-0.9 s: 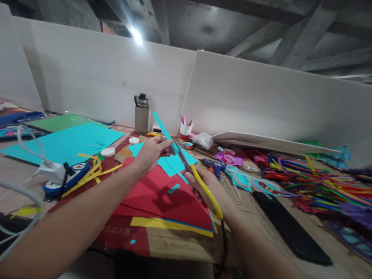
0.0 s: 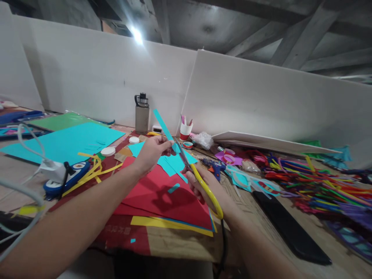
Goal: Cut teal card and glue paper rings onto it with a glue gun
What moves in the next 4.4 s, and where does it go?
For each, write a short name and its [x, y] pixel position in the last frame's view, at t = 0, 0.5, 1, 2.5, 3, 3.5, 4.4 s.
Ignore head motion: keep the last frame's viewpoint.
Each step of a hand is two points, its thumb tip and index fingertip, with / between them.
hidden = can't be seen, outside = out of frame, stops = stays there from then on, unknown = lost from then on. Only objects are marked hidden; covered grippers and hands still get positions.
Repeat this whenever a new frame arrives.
long teal card strip: [166, 132] [166, 131] [168, 134] [169, 137] [169, 138] [169, 138] [171, 141]

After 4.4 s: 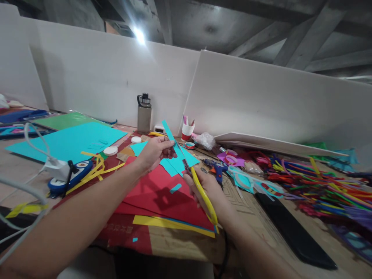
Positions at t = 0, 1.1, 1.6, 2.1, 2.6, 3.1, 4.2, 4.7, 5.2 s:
long teal card strip: [173, 141] [174, 144] [175, 146] [178, 150] [178, 150] [177, 151] [179, 154] [181, 156] [180, 157]

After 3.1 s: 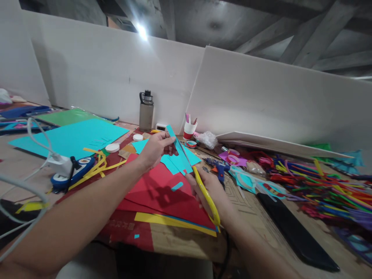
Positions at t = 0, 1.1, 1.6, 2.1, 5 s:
long teal card strip: [180, 149] [182, 152] [183, 154] [183, 155] [190, 167]
left hand: [179, 138]/[175, 142] [180, 141]/[176, 145] [182, 142]/[179, 145] [180, 139]/[176, 142] [185, 145]/[179, 148]

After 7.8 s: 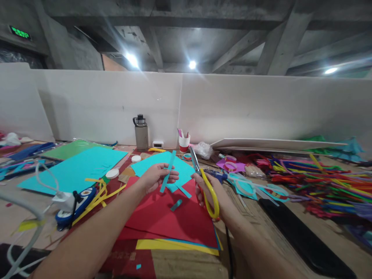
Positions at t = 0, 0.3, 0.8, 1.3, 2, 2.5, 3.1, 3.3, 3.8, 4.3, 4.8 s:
yellow and red handled scissors: [201, 174] [197, 177] [194, 178] [190, 183] [188, 185] [188, 187] stops
long teal card strip: [168, 171] [168, 171] [170, 167] [177, 175] [177, 173] [177, 174] [176, 174] stops
left hand: [174, 170]/[174, 168] [173, 172]/[172, 165] [173, 168]/[169, 170] [177, 170]/[171, 173] [179, 171]/[173, 174] stops
right hand: [194, 174]/[194, 181] [190, 179]/[192, 185] [188, 183]/[188, 182] [186, 188]/[186, 191] [184, 197]/[184, 196] [183, 195]/[185, 199] [180, 195]/[183, 199] [181, 195]/[182, 197] [181, 198]/[182, 197] [180, 196]/[183, 199] [181, 198]/[184, 200]

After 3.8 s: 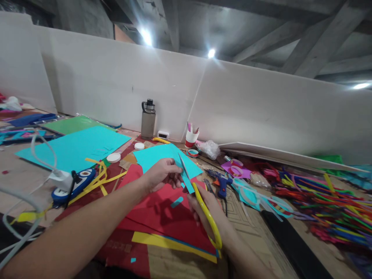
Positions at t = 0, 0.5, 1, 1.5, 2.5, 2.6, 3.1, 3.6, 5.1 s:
long teal card strip: [183, 170] [183, 170] [182, 169] [182, 169] [177, 167] [171, 161] [167, 160] [171, 169] [180, 181]
short teal card piece: [177, 201] [177, 201] [177, 201] [177, 201] [177, 201] [177, 201] [177, 201] [175, 202] [196, 167]
left hand: [185, 170]/[181, 172] [185, 170]/[182, 173] [184, 171]/[180, 172] [185, 171]/[181, 171] [180, 167]/[173, 166] [175, 163]/[168, 161] [170, 163]/[167, 158] [177, 164]/[176, 164] [188, 174]/[186, 182]
right hand: [185, 197]/[185, 195] [184, 195]/[186, 198] [185, 197]/[187, 199] [186, 198]/[187, 199] [190, 189]/[187, 187] [192, 190]/[191, 182] [198, 192]/[194, 183] [179, 204]/[175, 199] [190, 174]/[195, 164]

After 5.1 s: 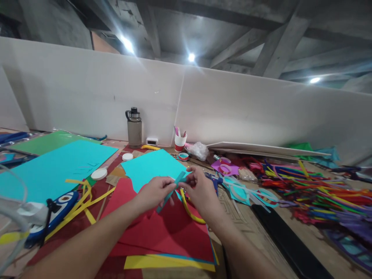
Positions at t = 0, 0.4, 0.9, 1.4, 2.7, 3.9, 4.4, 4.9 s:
long teal card strip: [171, 192] [171, 196] [171, 199] [169, 200] [164, 202] [160, 175] [158, 173] [158, 172]
short teal card piece: [186, 175] [181, 180] [183, 179] [183, 178] [183, 181] [181, 179] stops
left hand: [179, 183]/[178, 192] [181, 182]/[180, 195] [182, 186]/[180, 195] [183, 185]/[179, 194] [181, 190]/[175, 196] [182, 181]/[183, 184] [174, 175]/[174, 182] [179, 179]/[177, 182]
right hand: [181, 183]/[185, 172] [181, 179]/[182, 185] [183, 176]/[184, 183] [182, 177]/[182, 181] [181, 181]/[182, 186] [184, 177]/[184, 181] [180, 179]/[181, 179] [182, 178]/[184, 183]

